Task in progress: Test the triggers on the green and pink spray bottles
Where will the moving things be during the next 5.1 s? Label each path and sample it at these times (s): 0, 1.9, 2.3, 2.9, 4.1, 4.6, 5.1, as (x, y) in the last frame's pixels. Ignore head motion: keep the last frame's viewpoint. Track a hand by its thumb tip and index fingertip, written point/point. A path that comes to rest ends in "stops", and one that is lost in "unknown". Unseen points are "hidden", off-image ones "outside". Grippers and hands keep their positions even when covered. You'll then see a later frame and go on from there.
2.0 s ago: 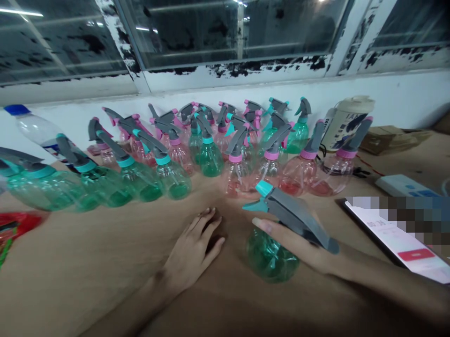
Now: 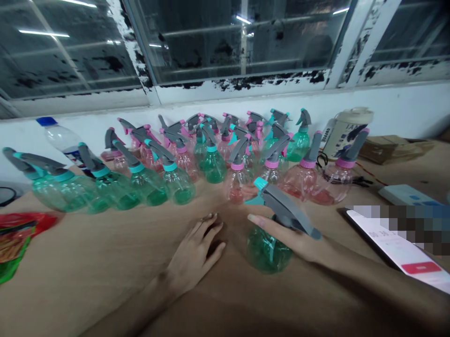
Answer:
green spray bottle: (271, 237) (274, 245) (272, 243) (254, 234) (217, 220) (203, 188) (202, 181)
left hand: (222, 244)/(224, 226) (222, 243)/(224, 225) (222, 243)/(224, 225) (221, 244)/(224, 227) (218, 247)/(204, 208) (198, 227)/(197, 218) (202, 232)/(203, 223)
right hand: (251, 219)/(258, 216) (257, 226)/(256, 217) (252, 225)/(256, 218) (236, 208)/(241, 214) (212, 217)/(216, 200) (198, 182)/(208, 171) (199, 177)/(208, 169)

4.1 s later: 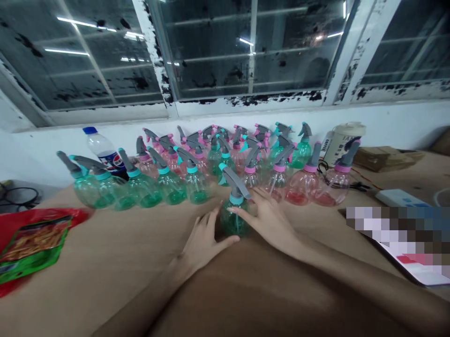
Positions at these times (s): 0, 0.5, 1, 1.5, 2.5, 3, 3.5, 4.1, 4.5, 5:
green spray bottle: (236, 212) (222, 186) (219, 181) stops
pink spray bottle: (250, 178) (250, 178) (250, 178) (247, 179) (259, 234) (286, 258) (301, 233) (286, 216) (286, 213) (289, 212)
left hand: (236, 237)/(222, 203) (217, 220)/(215, 213) (221, 224)/(221, 217) (222, 225)/(222, 218) (244, 250)/(240, 225) (281, 290)/(266, 241) (255, 252)/(251, 227) (250, 248)/(249, 228) stops
right hand: (234, 207)/(236, 195) (217, 181)/(225, 172) (217, 177)/(224, 171) (238, 183)/(240, 181) (263, 240)/(256, 223) (277, 253)/(273, 204) (292, 214)/(300, 216) (270, 198)/(275, 204) (270, 200)/(269, 197) (270, 201)/(274, 199)

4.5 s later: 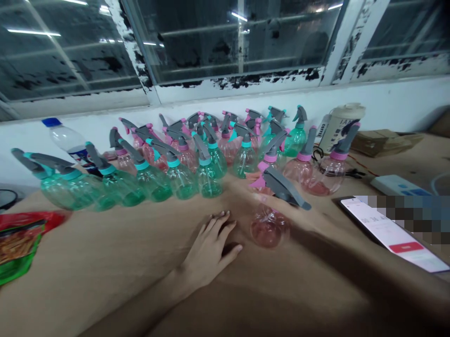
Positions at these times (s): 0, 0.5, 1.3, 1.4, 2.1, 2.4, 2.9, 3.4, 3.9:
pink spray bottle: (271, 214) (273, 217) (271, 229) (271, 230) stops
right hand: (256, 196)/(257, 193) (255, 200)/(261, 196) (256, 218)/(259, 175) (256, 216)/(257, 180) (253, 208)/(258, 211) (254, 216)/(269, 225) (253, 216)/(256, 217) (253, 213)/(258, 218) (254, 219)/(252, 191)

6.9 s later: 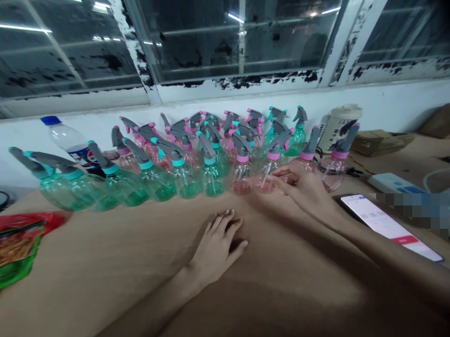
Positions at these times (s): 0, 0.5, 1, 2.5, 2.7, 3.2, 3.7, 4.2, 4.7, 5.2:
pink spray bottle: (269, 170) (271, 168) (293, 196) (286, 193) (286, 195) (287, 198) (286, 207) stops
right hand: (272, 178)/(273, 176) (262, 164)/(275, 157) (288, 201)/(279, 180) (272, 173)/(270, 175) (272, 175)/(274, 181) (271, 187)/(274, 188) (270, 199)/(267, 195) (272, 195)/(268, 197) (268, 197)/(264, 189) (268, 196)/(269, 192)

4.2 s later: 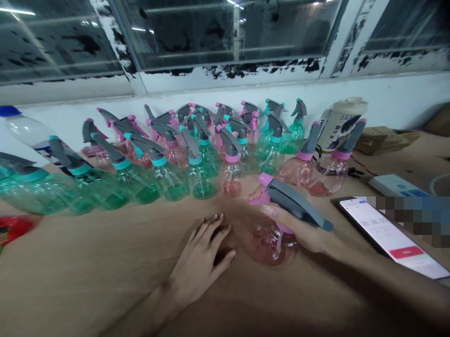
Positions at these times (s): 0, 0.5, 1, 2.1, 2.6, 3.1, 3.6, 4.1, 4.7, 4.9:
pink spray bottle: (276, 231) (276, 227) (277, 228) hidden (279, 239) (279, 245) (281, 236) (264, 179) (264, 172) (264, 172)
right hand: (261, 208)/(257, 209) (256, 210)/(253, 199) (257, 208)/(258, 202) unknown

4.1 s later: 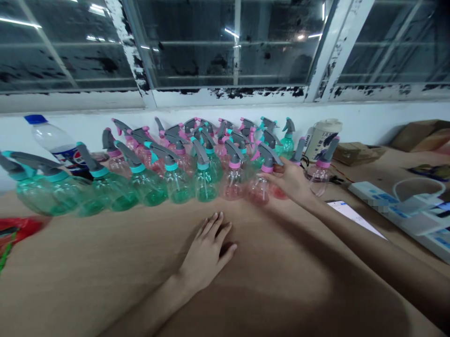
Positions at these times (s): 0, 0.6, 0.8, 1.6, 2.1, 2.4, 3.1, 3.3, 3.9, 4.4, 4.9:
pink spray bottle: (290, 172) (290, 172) (291, 175) (297, 197) (292, 254) (297, 255) (286, 239) (278, 230) (273, 230) (273, 231) (276, 236)
right hand: (260, 174)/(266, 164) (264, 173)/(271, 158) (288, 172)/(289, 169) (297, 198)/(299, 191) (307, 270)/(287, 210) (302, 281)/(274, 209) (267, 225)/(257, 216) (258, 216)/(255, 213) (254, 231)/(250, 214) (256, 232)/(255, 217) (261, 220)/(256, 225)

